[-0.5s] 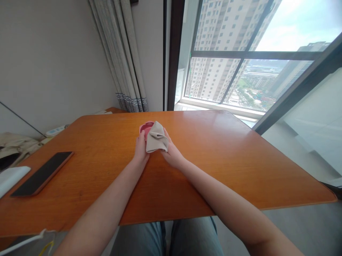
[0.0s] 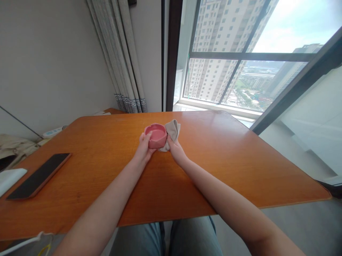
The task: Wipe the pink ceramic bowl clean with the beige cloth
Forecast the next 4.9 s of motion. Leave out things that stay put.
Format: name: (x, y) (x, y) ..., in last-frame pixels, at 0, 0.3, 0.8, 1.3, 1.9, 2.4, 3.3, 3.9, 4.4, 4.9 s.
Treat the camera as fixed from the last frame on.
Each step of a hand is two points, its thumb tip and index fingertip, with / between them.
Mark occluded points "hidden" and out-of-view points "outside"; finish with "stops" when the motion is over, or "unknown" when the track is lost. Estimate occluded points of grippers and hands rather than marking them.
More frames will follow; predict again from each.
pink ceramic bowl: hidden (159, 133) (159, 136) (166, 140) (165, 140) (164, 136) (162, 140) (164, 138) (153, 134) (160, 140)
beige cloth: (173, 132) (175, 132) (175, 130) (177, 129) (175, 126) (178, 131) (173, 128) (175, 126) (170, 138) (176, 135)
right hand: (167, 135)/(166, 128) (166, 136)/(170, 128) (170, 132)/(168, 127) (173, 132)/(170, 130) (172, 132)/(168, 130) (171, 133)/(171, 128) (173, 131)/(167, 128) (172, 132)/(170, 127) (168, 134)/(165, 132) (172, 132)/(168, 131)

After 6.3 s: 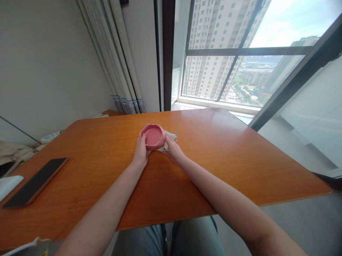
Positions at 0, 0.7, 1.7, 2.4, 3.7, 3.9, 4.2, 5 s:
pink ceramic bowl: (153, 137) (145, 133) (203, 126) (203, 129) stops
beige cloth: (169, 140) (161, 145) (159, 161) (156, 160) (151, 146) (154, 144) (163, 140) (157, 148)
left hand: (146, 134)/(148, 134) (134, 132)/(137, 128) (167, 149)/(168, 148) (174, 165)/(172, 156) (144, 137)/(139, 128) (142, 137)/(138, 128) (132, 139)/(131, 135) (137, 137)/(135, 141)
right hand: (166, 135)/(162, 133) (165, 140)/(161, 141) (210, 124)/(209, 123) (211, 126)/(210, 127) (159, 153)/(157, 146) (164, 147)/(166, 140) (180, 138)/(181, 131) (163, 151)/(166, 142)

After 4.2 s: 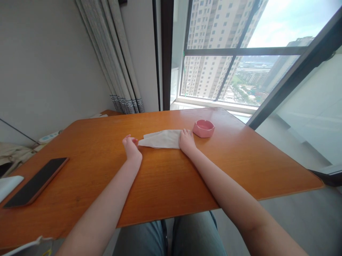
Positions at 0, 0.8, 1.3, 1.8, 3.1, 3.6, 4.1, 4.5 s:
beige cloth: (163, 139) (158, 147) (156, 147) (159, 144) (159, 145) (160, 145) (212, 151) (223, 152)
left hand: (133, 138)/(131, 134) (137, 136)/(135, 141) (137, 140)/(134, 134) (139, 144)/(134, 133) (172, 153)/(175, 145) (152, 140)/(152, 144) (158, 141)/(157, 143) (159, 140)/(156, 144)
right hand: (180, 137)/(180, 130) (164, 150)/(166, 141) (166, 144)/(171, 135) (167, 143)/(174, 135) (176, 143)/(172, 137) (155, 158)/(154, 148) (205, 150)/(209, 153) (205, 141)/(205, 143)

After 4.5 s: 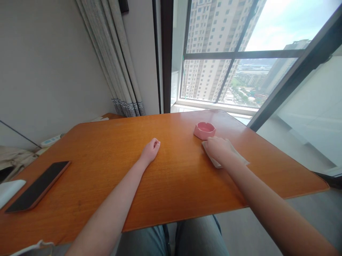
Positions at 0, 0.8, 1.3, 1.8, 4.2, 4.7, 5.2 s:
pink ceramic bowl: (205, 131) (205, 131) (205, 131) (205, 129) (107, 148) stops
beige cloth: (224, 154) (225, 154) (225, 154) (225, 154) (187, 153) (175, 153) (112, 176)
left hand: (160, 143)/(158, 147) (160, 151)/(162, 151) (162, 151)/(161, 151) (163, 151)/(161, 151) (100, 140)/(93, 132) (176, 166)/(177, 163) (104, 187)/(109, 175)
right hand: (206, 144)/(206, 146) (161, 148)/(157, 147) (168, 140)/(164, 133) (197, 134)/(200, 133) (182, 136)/(183, 136) (193, 129)/(192, 128) (183, 132)/(182, 133)

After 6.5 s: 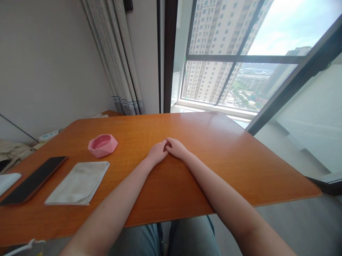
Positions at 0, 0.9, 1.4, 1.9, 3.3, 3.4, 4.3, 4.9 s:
pink ceramic bowl: (103, 145) (103, 145) (103, 145) (105, 140) (164, 141) stops
beige cloth: (80, 183) (80, 183) (80, 183) (80, 183) (80, 183) (80, 183) (93, 175) (169, 140)
right hand: (167, 146)/(167, 147) (167, 146)/(167, 148) (165, 141)/(164, 142) (165, 143)/(165, 147) (169, 135)/(166, 137) (169, 135)/(165, 137) (171, 134)/(169, 130) (171, 127)/(165, 135)

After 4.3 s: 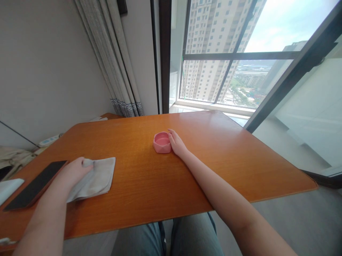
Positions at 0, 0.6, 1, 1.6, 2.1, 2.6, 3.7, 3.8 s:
pink ceramic bowl: (163, 142) (163, 142) (163, 142) (161, 137) (154, 134) (153, 133) stops
beige cloth: (94, 178) (164, 140) (174, 122) (165, 141) (160, 138) (160, 140) (160, 145) (161, 143)
left hand: (95, 165)/(87, 167) (160, 132)/(154, 134) (158, 140)/(155, 138) (158, 139)/(154, 134) (151, 138)/(147, 128) (156, 138)/(146, 130) (156, 140)/(149, 125) (158, 138)/(145, 125)
right hand: (169, 134)/(167, 130) (168, 128)/(164, 135) (175, 129)/(171, 128) (164, 146)/(162, 146) (159, 143)/(159, 145) (159, 145)/(157, 144) stops

